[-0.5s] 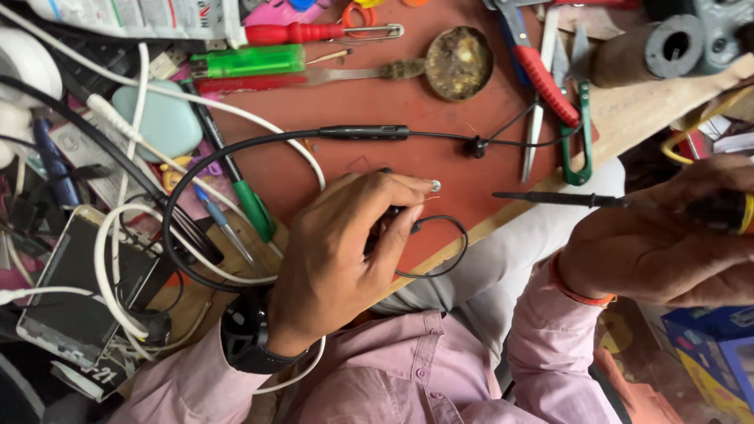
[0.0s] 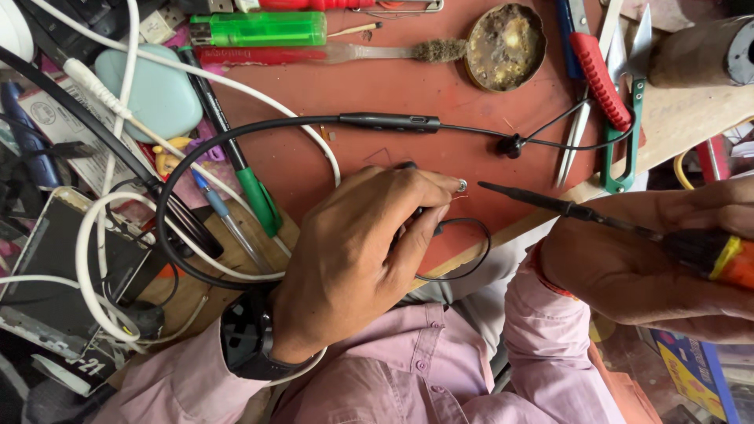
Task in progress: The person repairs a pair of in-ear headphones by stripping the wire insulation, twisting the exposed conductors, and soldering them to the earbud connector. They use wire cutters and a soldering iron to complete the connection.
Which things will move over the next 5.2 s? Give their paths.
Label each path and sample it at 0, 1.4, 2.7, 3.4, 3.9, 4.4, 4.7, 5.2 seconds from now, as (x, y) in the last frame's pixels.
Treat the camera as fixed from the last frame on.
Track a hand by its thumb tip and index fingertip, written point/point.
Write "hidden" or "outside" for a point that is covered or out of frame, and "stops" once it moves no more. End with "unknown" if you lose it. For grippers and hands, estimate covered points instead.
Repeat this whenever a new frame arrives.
soldering iron with orange and black handle: (672, 243) (644, 240) (640, 240) (690, 252) (655, 233) (650, 231) (646, 232) (671, 265)
right hand: (745, 293)/(720, 263) (712, 293)/outside (707, 287)/outside (745, 306)/(716, 282) (707, 263)/(739, 252) (698, 266)/outside (706, 268)/outside (741, 308)/outside

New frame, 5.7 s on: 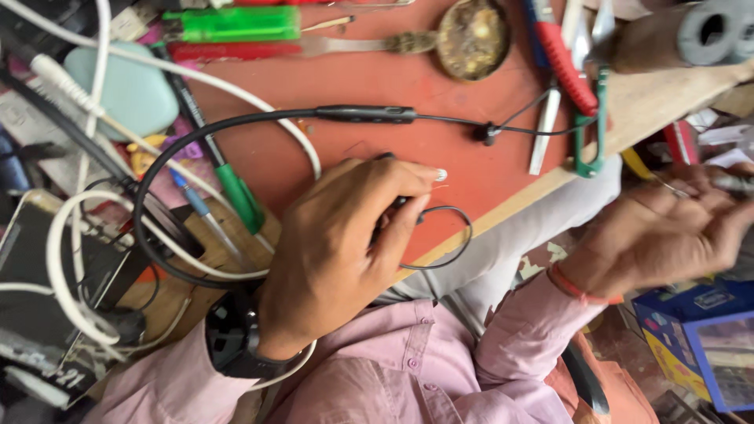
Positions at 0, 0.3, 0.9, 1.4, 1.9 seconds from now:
soldering iron with orange and black handle: (730, 184) (746, 174) (723, 83) (673, 39) (656, 184)
right hand: (750, 204)/(739, 188) outside outside outside/(731, 38) (672, 169)/outside

